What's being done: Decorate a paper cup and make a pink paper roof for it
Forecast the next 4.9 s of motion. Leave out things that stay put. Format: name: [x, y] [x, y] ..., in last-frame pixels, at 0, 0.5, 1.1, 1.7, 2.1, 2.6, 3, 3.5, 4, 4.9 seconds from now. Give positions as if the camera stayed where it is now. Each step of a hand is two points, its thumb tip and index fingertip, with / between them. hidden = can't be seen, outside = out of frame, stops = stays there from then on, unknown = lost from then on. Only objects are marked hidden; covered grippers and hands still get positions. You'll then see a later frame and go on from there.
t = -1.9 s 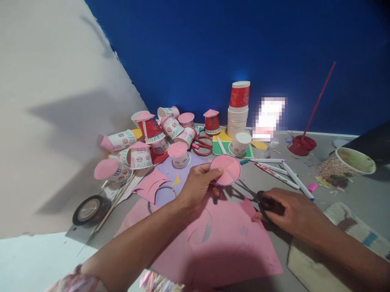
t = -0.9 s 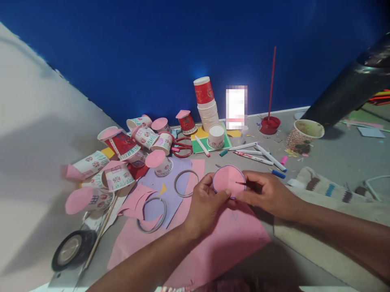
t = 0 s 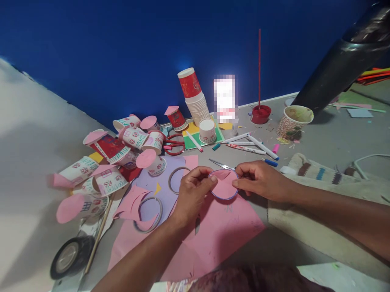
pink paper circle (cone roof): [224, 185] [226, 193] [227, 197] [229, 197] [229, 201] [228, 197] [224, 183] [218, 186] [204, 174] [224, 206]
left hand: [219, 176]/[214, 176] [222, 182]/[220, 187] [223, 185]/[222, 189] [224, 185]/[224, 189] [228, 189]/[224, 194] [225, 187]/[220, 193] [219, 181]/[215, 184] [222, 178]/[221, 181] [212, 169]/[207, 169] [231, 205]/[225, 201]
right hand: [230, 184]/[242, 187] [229, 186]/[233, 189] [230, 192]/[232, 192] [229, 188]/[237, 193] [229, 190]/[235, 194] [227, 188]/[232, 192] [230, 180]/[233, 180] [226, 193]/[232, 191] [229, 173]/[229, 177] [276, 151]/[273, 155]

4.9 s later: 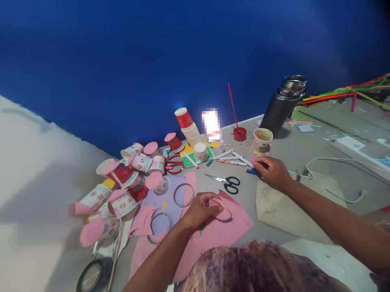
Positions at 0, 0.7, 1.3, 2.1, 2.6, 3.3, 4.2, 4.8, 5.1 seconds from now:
pink paper circle (cone roof): [221, 210] [221, 209] [220, 205] [220, 204] [210, 195] [191, 184] [205, 186] [207, 184] [208, 186]
white glue stick: [221, 147] [221, 147] [221, 147] [221, 147] [221, 147] [222, 163] [219, 169] [220, 170] [219, 172]
left hand: [226, 208]/[222, 207] [220, 208]/[224, 209] [221, 201]/[224, 204] [223, 201]/[227, 196] [214, 190]/[212, 194] [193, 180]/[192, 182] [205, 178]/[209, 179] [203, 178]/[206, 184] [206, 181]/[204, 186]
right hand: [254, 163]/[253, 166] [254, 157]/[256, 165] [287, 150]/[285, 159] [264, 172]/[266, 178] [233, 154]/[233, 147] [215, 162]/[219, 167] [208, 177]/[213, 176] [208, 178]/[221, 180] [209, 178]/[220, 181]

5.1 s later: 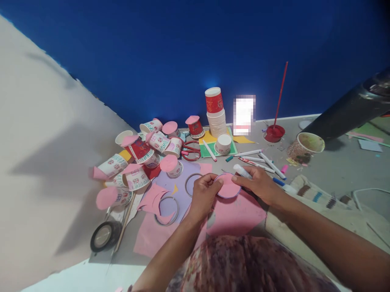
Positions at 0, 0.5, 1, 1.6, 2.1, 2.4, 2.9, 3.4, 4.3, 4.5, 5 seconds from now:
pink paper circle (cone roof): [227, 186] [227, 188] [220, 185] [222, 189] [222, 190] [223, 191] [222, 189] [228, 194] [222, 191] [225, 191] [222, 188]
white glue stick: [242, 172] [242, 173] [237, 185] [234, 184] [233, 185] [234, 184] [235, 186] [242, 172] [233, 185] [242, 172] [234, 185]
left hand: [227, 180]/[222, 184] [229, 183]/[221, 182] [222, 182]/[217, 175] [226, 183]/[230, 182] [225, 185]/[230, 184] [225, 189]/[231, 185] [225, 184]/[228, 183] [231, 191]/[231, 193] [227, 186]/[226, 187] [228, 187]/[227, 188] [226, 185]/[227, 177]
right hand: [230, 178]/[242, 183] [230, 178]/[244, 184] [232, 187]/[231, 179] [229, 186]/[227, 179] [228, 186]/[227, 181] [227, 184]/[228, 179] [230, 186]/[230, 182] [236, 175]/[233, 169] [230, 185]/[227, 179] [236, 175]/[233, 169] [230, 187]/[228, 181]

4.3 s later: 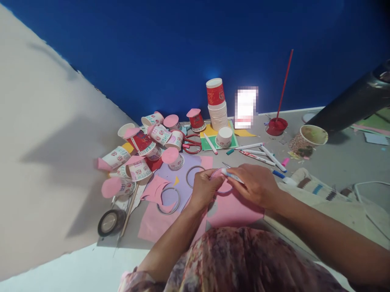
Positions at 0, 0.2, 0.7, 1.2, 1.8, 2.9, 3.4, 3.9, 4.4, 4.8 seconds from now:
pink paper circle (cone roof): [222, 182] [224, 182] [221, 179] [224, 178] [228, 177] [228, 182] [231, 185] [230, 185] [231, 185] [227, 178]
white glue stick: [232, 176] [242, 163] [233, 176] [249, 150] [246, 163] [243, 170] stops
left hand: [227, 177]/[226, 179] [228, 178]/[227, 179] [226, 177]/[227, 169] [226, 176]/[224, 167] [225, 169]/[216, 172] [226, 175]/[221, 172] [229, 176]/[227, 176] [227, 176]/[226, 179] [229, 178]/[227, 183] [223, 173]/[222, 177]
right hand: [229, 176]/[227, 171] [236, 167]/[233, 161] [230, 178]/[228, 173] [245, 156]/[244, 149] [234, 169]/[239, 174] [231, 175]/[241, 180] [231, 175]/[238, 181] [231, 176]/[236, 180] [232, 176]/[237, 180] [231, 172]/[239, 179]

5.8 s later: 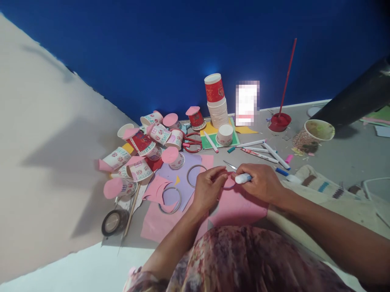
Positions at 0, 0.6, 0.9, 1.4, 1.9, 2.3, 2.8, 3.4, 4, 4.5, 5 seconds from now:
pink paper circle (cone roof): [229, 181] [229, 184] [229, 180] [228, 171] [245, 146] [252, 138] [242, 153] stops
white glue stick: [243, 178] [244, 176] [245, 175] [249, 169] [266, 143] [277, 136] [259, 143] [261, 152] [265, 161] [270, 159] [270, 157]
white decorated paper cup: [225, 135] [225, 135] [225, 135] [225, 135] [225, 135] [223, 134] [211, 139] [227, 167] [236, 176] [240, 181] [232, 168]
left hand: [227, 174]/[229, 171] [229, 176]/[230, 173] [227, 174]/[231, 176] [226, 170]/[224, 168] [221, 153]/[217, 150] [231, 139]/[223, 127] [211, 132]/[212, 130] [235, 171]/[235, 160] [236, 184]/[241, 165] [240, 189]/[248, 170] [237, 175]/[238, 155]
right hand: [237, 179]/[236, 180] [235, 178]/[239, 183] [232, 175]/[240, 181] [236, 167]/[243, 174] [251, 146]/[261, 154] [259, 137]/[263, 147] [250, 145]/[251, 146] [254, 153]/[251, 152] [254, 163]/[252, 163] [261, 162]/[259, 164] [259, 155]/[259, 159]

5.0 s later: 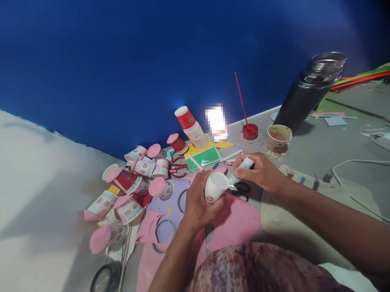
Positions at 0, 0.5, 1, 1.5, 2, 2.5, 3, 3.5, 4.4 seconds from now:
white glue stick: [241, 170] [241, 177] [242, 190] [244, 169] [241, 174] [240, 180] [242, 177] [232, 154] [236, 161]
white decorated paper cup: [216, 187] [225, 192] [227, 198] [225, 195] [225, 194] [227, 199] [223, 191] [195, 181] [213, 182]
left hand: [221, 193]/[217, 174] [222, 202]/[224, 180] [226, 207]/[226, 186] [225, 203]/[228, 181] [226, 204]/[227, 183] [229, 208]/[233, 190] [223, 200]/[224, 178] [205, 185]/[196, 170] [218, 191]/[209, 175]
right hand: [232, 171]/[234, 174] [232, 181]/[230, 182] [237, 197]/[235, 197] [235, 174]/[236, 177] [232, 178]/[231, 180] [234, 184]/[230, 185] [233, 181]/[234, 184] [232, 157]/[232, 152] [225, 167]/[232, 172]

